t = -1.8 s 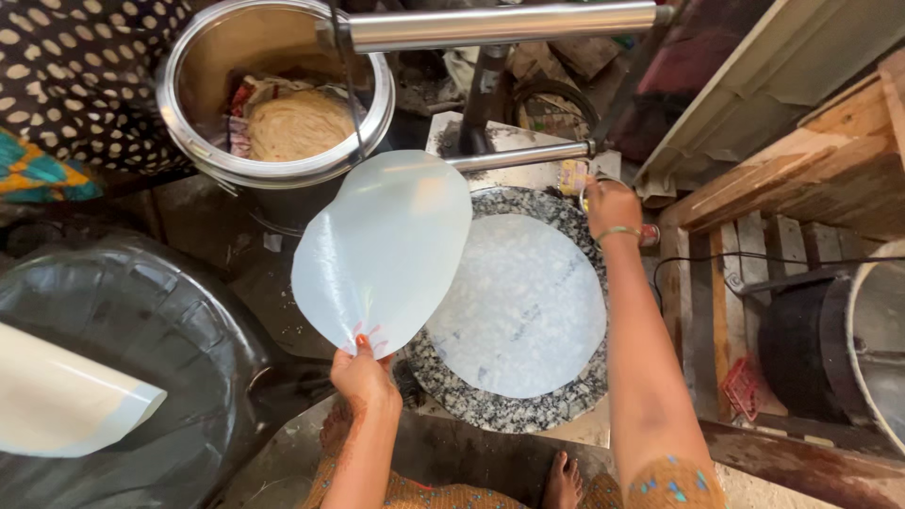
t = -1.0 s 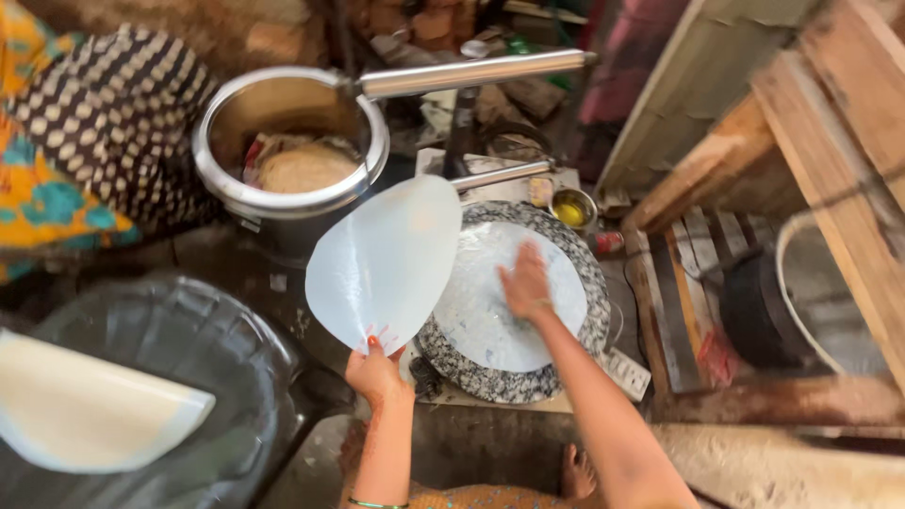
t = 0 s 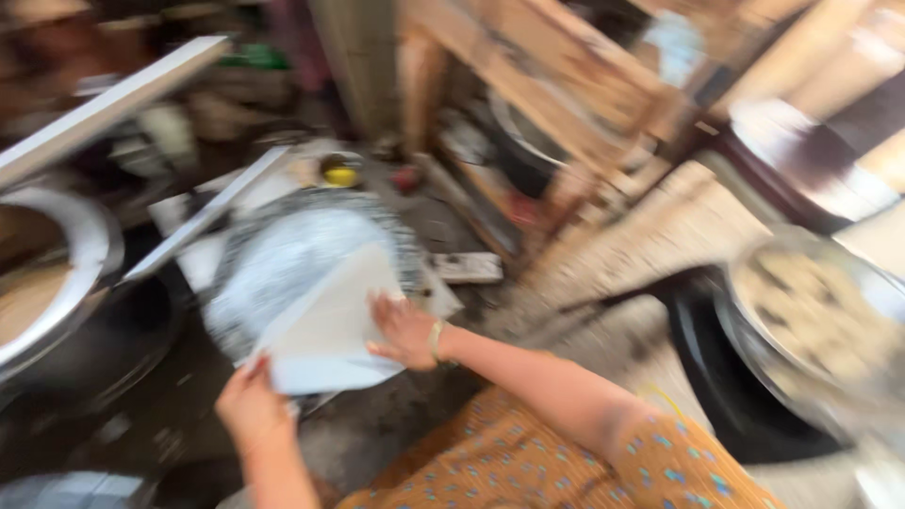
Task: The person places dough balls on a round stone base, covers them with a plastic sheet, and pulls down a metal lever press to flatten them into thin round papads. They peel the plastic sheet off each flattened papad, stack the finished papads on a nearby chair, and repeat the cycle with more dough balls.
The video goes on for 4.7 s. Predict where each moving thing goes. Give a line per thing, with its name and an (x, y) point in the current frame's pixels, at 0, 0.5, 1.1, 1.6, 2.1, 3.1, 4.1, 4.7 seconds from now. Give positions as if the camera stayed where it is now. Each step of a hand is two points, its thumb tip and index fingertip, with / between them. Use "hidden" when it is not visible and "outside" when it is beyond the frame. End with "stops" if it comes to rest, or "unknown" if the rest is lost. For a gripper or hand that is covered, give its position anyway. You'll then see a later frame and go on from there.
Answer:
round translucent plastic sheet: (332, 328) (317, 302) (237, 313) (212, 329) (223, 335) (238, 324) stops
piece of pale dough: hidden hidden (777, 294) (724, 264) (373, 244) (320, 267) (320, 262) (317, 269)
left hand: (265, 363)/(265, 355) (277, 338)/(282, 331) (216, 343)/(223, 332) (181, 390)/(188, 374) (204, 394)/(200, 384) (233, 380)/(225, 369) stops
right hand: (367, 348)/(371, 295) (325, 374)/(323, 337) (759, 298)/(762, 293) (734, 260)/(726, 247) (377, 248)/(359, 233) (325, 275)/(310, 244) (305, 260)/(302, 239) (322, 306)/(317, 263)

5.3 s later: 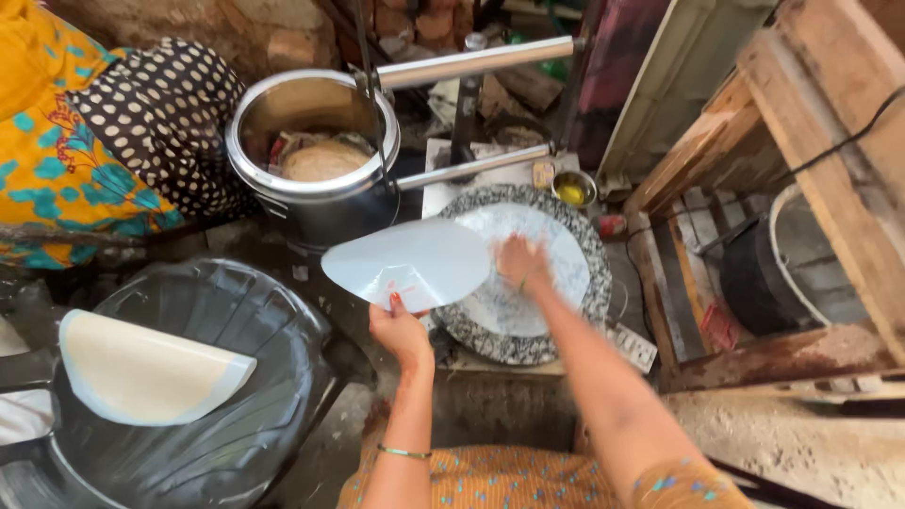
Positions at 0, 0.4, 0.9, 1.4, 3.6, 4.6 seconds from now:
round translucent plastic sheet: (407, 264) (449, 215) (517, 268) stops
metal lever press with steel rollers: (475, 61) (475, 61) (475, 61) (475, 61) (528, 144) (484, 256)
left hand: (394, 294)/(392, 282) (440, 293)/(450, 266) (495, 322)/(514, 296) (562, 301)/(529, 257) (504, 39)/(491, 25) (520, 461)/(514, 447)
right hand: (491, 240)/(504, 220) (497, 273)/(502, 254) (565, 361)/(555, 372) (557, 329)/(560, 331) (570, 311)/(565, 307) (791, 471)/(789, 474)

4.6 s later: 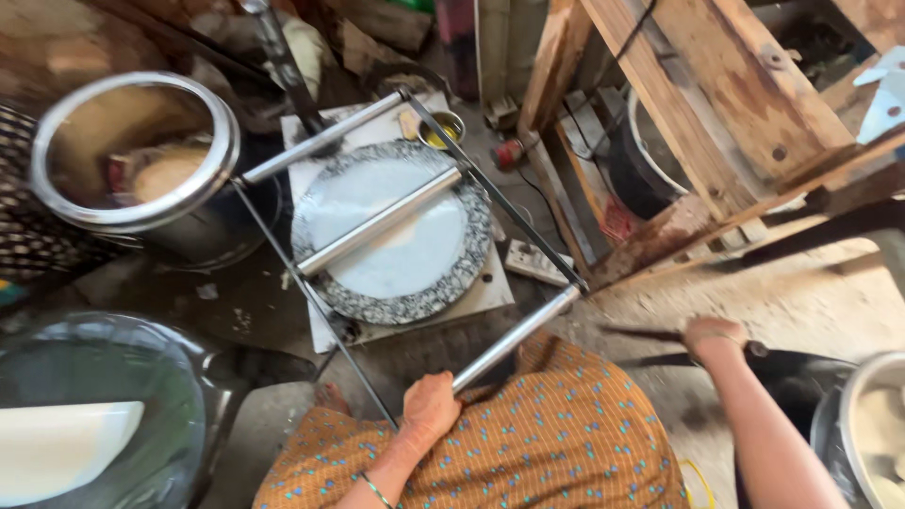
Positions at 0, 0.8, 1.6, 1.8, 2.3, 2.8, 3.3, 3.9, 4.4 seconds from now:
dark wooden stick: (679, 336) (591, 284) (600, 267) (590, 266) (586, 276) (593, 282) (587, 288) (575, 283) (575, 295)
left hand: (456, 402)/(448, 392) (461, 395)/(463, 386) (469, 386)/(461, 387) (468, 389)/(457, 388) (463, 389)/(451, 392) (463, 388)/(450, 390) (467, 388)/(452, 390) (468, 389)/(457, 386) (476, 381)/(463, 379)
right hand: (696, 333)/(698, 335) (611, 292)/(616, 290) (628, 287)/(634, 285) (605, 286)/(620, 288) (603, 293)/(613, 308) (621, 303)/(622, 308) (621, 309)/(621, 315) (605, 311)/(606, 309) (598, 323)/(602, 320)

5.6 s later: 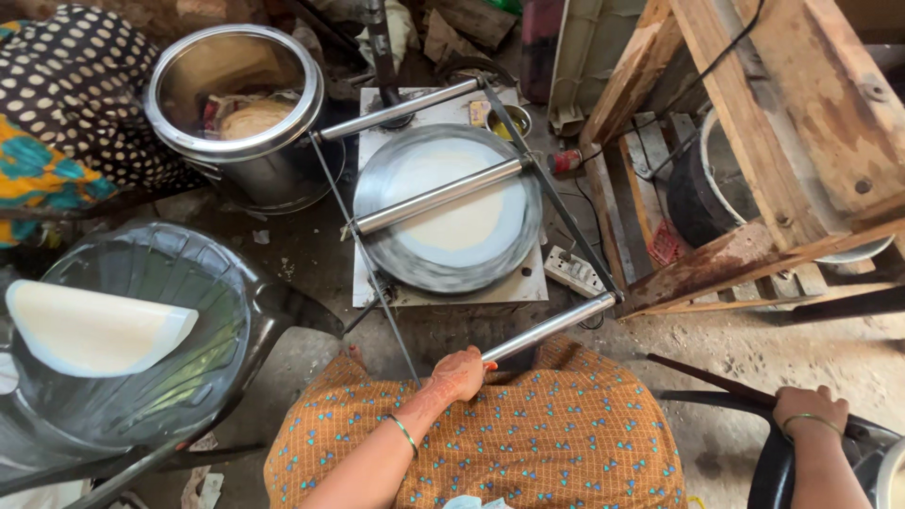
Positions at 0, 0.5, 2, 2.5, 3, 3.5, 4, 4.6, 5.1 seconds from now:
round translucent plastic sheet: (452, 202) (452, 202) (452, 202) (449, 203) (446, 188) (375, 261) (350, 285) (357, 281) (363, 267)
metal lever press with steel rollers: (440, 197) (440, 195) hidden hidden outside stops
dark wooden stick: (735, 387) (717, 380) stops
right hand: (782, 399)/(774, 398) (733, 386)/(741, 384) (511, 224)/(534, 207) (509, 212)/(522, 209) (466, 230)/(465, 220) (382, 341)/(376, 320) (449, 257)/(453, 254) (460, 233)/(466, 233) (461, 263)/(457, 242)

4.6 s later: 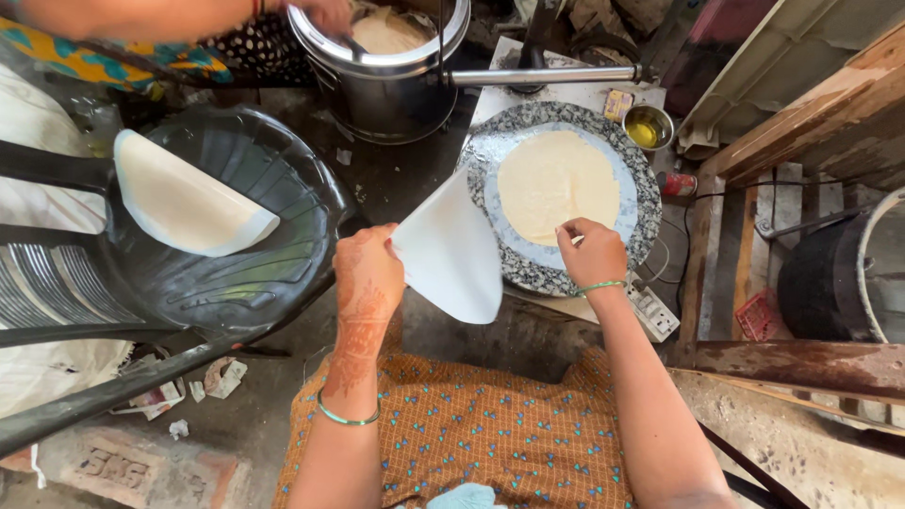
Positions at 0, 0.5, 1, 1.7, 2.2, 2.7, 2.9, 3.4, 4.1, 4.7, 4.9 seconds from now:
round translucent plastic sheet: (452, 252) (459, 238) (486, 210) (575, 227) (553, 211) (558, 203) (572, 195) (556, 199) stops
round translucent plastic sheet: (561, 194) (561, 193) (577, 167) (296, 177) (247, 273) (268, 253) stops
piece of pale dough: (557, 187) (557, 186) (574, 164) (297, 172) (239, 272) (262, 254) stops
left hand: (390, 239)/(398, 221) (396, 235)/(408, 229) (414, 228)/(425, 231) (511, 230)/(519, 231) (490, 223)/(497, 224) (491, 229)/(502, 221) (509, 230)/(509, 217) (485, 242)/(481, 235) (494, 262)/(491, 263) (488, 255)/(485, 258) (485, 250)/(483, 253)
right hand: (558, 230)/(562, 232) (543, 260)/(546, 237) (605, 204)/(602, 190) (380, 198)/(365, 180) (324, 299)/(310, 272) (630, 253)/(625, 262) (607, 235)/(600, 243) (576, 263)/(582, 286) (612, 123)/(632, 129) (574, 207)/(570, 197) (554, 232)/(565, 206)

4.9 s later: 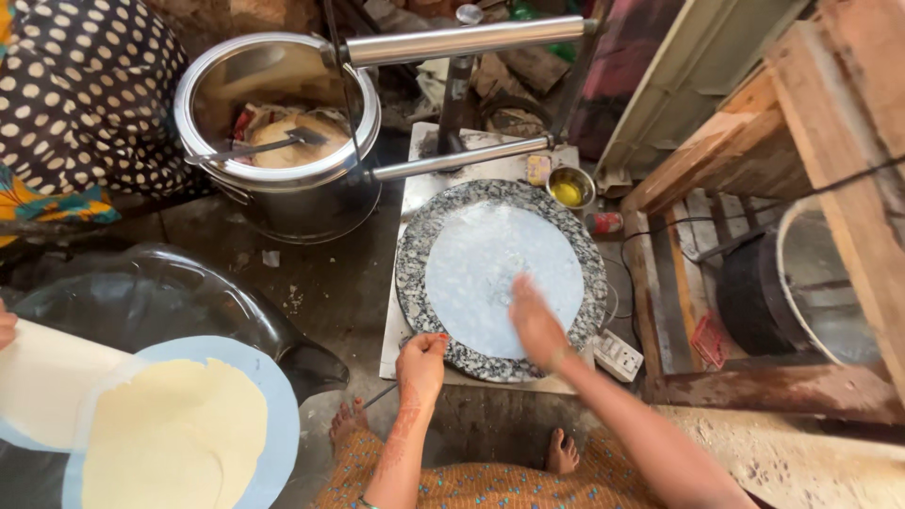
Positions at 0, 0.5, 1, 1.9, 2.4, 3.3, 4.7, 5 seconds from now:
round translucent plastic sheet: hidden hidden outside outside outside outside (307, 300) (344, 313)
small dough ball: hidden hidden hidden hidden hidden hidden (814, 486) (566, 316)
left hand: (442, 338)/(441, 340) (424, 316)/(424, 319) (417, 324)/(420, 322) (486, 388)/(492, 368) outside outside (319, 314)/(312, 317) (349, 337)/(324, 308)
right hand: (507, 304)/(512, 274) (490, 303)/(511, 262) outside outside outside outside (823, 474)/(805, 468) (565, 323)/(560, 305)

